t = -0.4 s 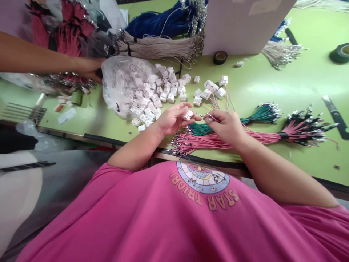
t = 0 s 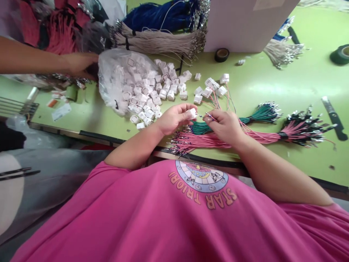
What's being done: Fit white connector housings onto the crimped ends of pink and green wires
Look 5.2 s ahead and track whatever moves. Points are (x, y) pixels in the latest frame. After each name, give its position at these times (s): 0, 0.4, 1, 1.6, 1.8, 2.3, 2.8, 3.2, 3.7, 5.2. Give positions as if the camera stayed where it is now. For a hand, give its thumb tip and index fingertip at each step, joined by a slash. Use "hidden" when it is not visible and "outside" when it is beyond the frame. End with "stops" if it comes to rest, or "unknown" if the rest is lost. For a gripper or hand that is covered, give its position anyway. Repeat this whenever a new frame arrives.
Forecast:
white connector housing: (191, 114) (192, 115) (195, 121) (191, 114) (191, 114) (193, 117) (192, 107) (212, 83) hidden hidden
white connector housing: hidden hidden hidden hidden hidden hidden hidden hidden (166, 119) (194, 115)
pair of pink crimped wires: (209, 117) (210, 119) (206, 122) (204, 114) (204, 118) (202, 121) (204, 110) (219, 101) hidden hidden
left hand: (196, 114)/(196, 110) (197, 119)/(195, 112) (201, 126)/(198, 117) (196, 117)/(192, 110) (197, 119)/(192, 110) (200, 123)/(196, 115) (198, 113)/(196, 106) (208, 91)/(213, 82) (166, 124)/(166, 120) (200, 122)/(197, 113)
right hand: (206, 119)/(205, 124) (210, 121)/(205, 123) (206, 123)/(202, 124) (206, 118)/(200, 117) (206, 120)/(202, 122) (204, 124)/(201, 125) (207, 118)/(200, 117) (203, 125)/(200, 127) (206, 122)/(201, 122) (208, 118)/(204, 120)

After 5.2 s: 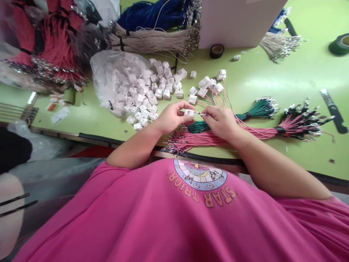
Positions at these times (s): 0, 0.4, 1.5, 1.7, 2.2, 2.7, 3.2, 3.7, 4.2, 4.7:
white connector housing: (189, 114) (193, 119) (191, 113) (192, 115) (191, 114) (193, 115) (196, 90) stops
small bunch of pink wires: hidden hidden hidden hidden hidden hidden hidden hidden (190, 131) (201, 123)
pink crimped wire: (202, 114) (201, 119) (200, 114) (201, 115) (200, 114) (201, 115) (210, 100) hidden hidden hidden
green crimped wire: hidden hidden hidden hidden (199, 117) (199, 118) (206, 101) hidden hidden hidden
left hand: (195, 120)/(193, 111) (197, 126)/(196, 117) (198, 114)/(194, 111) (200, 116)/(195, 114) (198, 115)/(193, 113) (199, 116)/(195, 114) (197, 98)/(198, 91) (181, 102)/(187, 85) (162, 123)/(164, 116) (165, 123)/(165, 116)
right hand: (204, 116)/(200, 118) (201, 118)/(198, 121) (203, 118)/(202, 122) (201, 120)/(200, 123) (203, 118)/(200, 121) (202, 119)/(200, 121) (199, 120)/(198, 121) (197, 133)/(196, 134) (197, 134)/(192, 132) (205, 130)/(205, 134)

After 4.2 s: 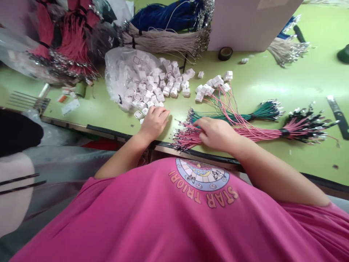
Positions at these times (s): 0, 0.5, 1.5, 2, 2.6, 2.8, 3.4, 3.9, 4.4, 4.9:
white connector housing: hidden (172, 116) (192, 101) (197, 107) (199, 109) (199, 109) (199, 112) (200, 110) (193, 120) (196, 112)
small bunch of pink wires: (195, 128) (207, 121) (221, 99) (218, 106) (215, 112) (214, 110) (211, 114) (214, 110) (209, 107) (222, 103)
left hand: (167, 119)/(170, 113) (171, 120)/(171, 113) (199, 108)/(196, 101) (203, 111)/(202, 107) (206, 113)/(202, 111) (206, 114)/(202, 110) (205, 114)/(200, 117) (207, 115)/(203, 113) (192, 125)/(195, 119) (200, 119)/(200, 113)
right hand: (202, 131)/(197, 129) (210, 128)/(210, 132) (212, 108)/(213, 110) (211, 112)/(210, 116) (209, 115)/(219, 121) (208, 114)/(214, 120) (210, 116)/(215, 122) (207, 115)/(211, 122) (209, 111)/(203, 111) (213, 109)/(209, 109)

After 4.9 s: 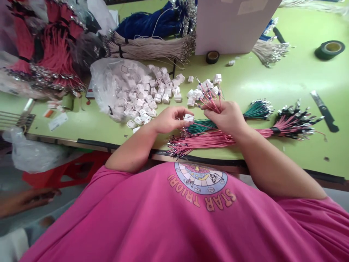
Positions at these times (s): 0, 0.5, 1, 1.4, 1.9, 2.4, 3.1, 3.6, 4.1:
white connector housing: (189, 118) (190, 114) (193, 120) (191, 103) (193, 92) hidden hidden hidden hidden
small bunch of pink wires: (214, 106) (209, 109) (205, 113) (217, 100) (192, 129) (208, 117) (208, 110) (206, 113) (205, 114)
green crimped wire: (203, 120) (200, 116) (200, 123) (205, 106) hidden hidden hidden hidden hidden
left hand: (194, 125)/(193, 118) (195, 120)/(194, 112) (197, 127)/(196, 117) (195, 109)/(195, 102) (186, 102)/(189, 89) (187, 110)/(188, 105) (187, 114)/(186, 110) (189, 117)/(188, 109) (189, 116)/(185, 110)
right hand: (205, 113)/(202, 114) (204, 117)/(212, 123) (200, 119)/(203, 125) (209, 107)/(204, 110) (200, 134)/(197, 137) (202, 129)/(201, 130) (202, 114)/(204, 121) (203, 117)/(211, 123) (198, 120)/(197, 121)

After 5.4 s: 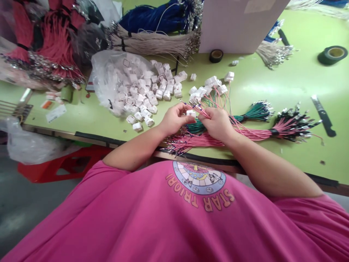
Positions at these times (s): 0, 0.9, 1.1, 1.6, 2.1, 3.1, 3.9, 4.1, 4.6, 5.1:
white connector housing: (191, 114) (185, 127) (185, 128) (186, 119) (187, 114) (200, 83) hidden hidden hidden hidden
white connector housing: hidden hidden hidden hidden hidden hidden (181, 110) (191, 113) (190, 114) (193, 117)
small bunch of pink wires: (205, 114) (199, 106) (193, 116) (209, 110) (209, 110) (193, 121) (207, 112) (210, 107) (210, 112) (205, 112)
green crimped wire: hidden hidden (194, 120) (197, 114) (198, 116) (213, 102) hidden hidden hidden hidden
left hand: (197, 118)/(191, 111) (188, 132)/(189, 124) (186, 135)/(188, 127) (190, 123)/(189, 117) (191, 116)/(191, 110) (200, 86)/(202, 79) (181, 117)/(183, 107) (195, 120)/(198, 110) (195, 119)/(193, 111) (199, 122)/(196, 115)
right hand: (200, 117)/(205, 122) (198, 113)/(194, 115) (196, 121)/(195, 125) (202, 117)/(200, 117) (203, 115)/(204, 120) (196, 125)/(194, 126) (201, 119)/(200, 120) (204, 114)/(205, 117) (206, 115)/(210, 120) (202, 116)/(209, 122)

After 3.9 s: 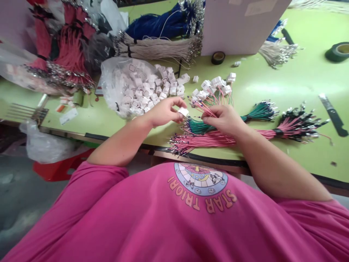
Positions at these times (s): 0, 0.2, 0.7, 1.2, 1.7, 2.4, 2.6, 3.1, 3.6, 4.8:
white connector housing: (183, 111) (193, 114) (192, 115) (195, 118) (189, 113) (190, 113) (193, 116) (194, 118) (204, 84) hidden
small bunch of pink wires: (209, 112) (212, 108) (212, 112) (207, 113) (211, 109) (212, 114) (210, 115) (207, 116) (195, 124) (212, 110)
left hand: (183, 118)/(186, 108) (197, 120)/(200, 111) (197, 120)/(195, 111) (202, 123)/(199, 115) (196, 119)/(194, 111) (195, 118)/(193, 110) (198, 121)/(195, 114) (200, 122)/(197, 116) (201, 92)/(205, 83) (185, 108)/(186, 99)
right hand: (203, 120)/(202, 121) (206, 114)/(208, 118) (208, 115)/(212, 120) (204, 117)/(211, 122) (205, 114)/(203, 116) (205, 117)/(208, 123) (205, 117)/(211, 124) (203, 119)/(208, 125) (204, 122)/(196, 119) (205, 120)/(203, 119)

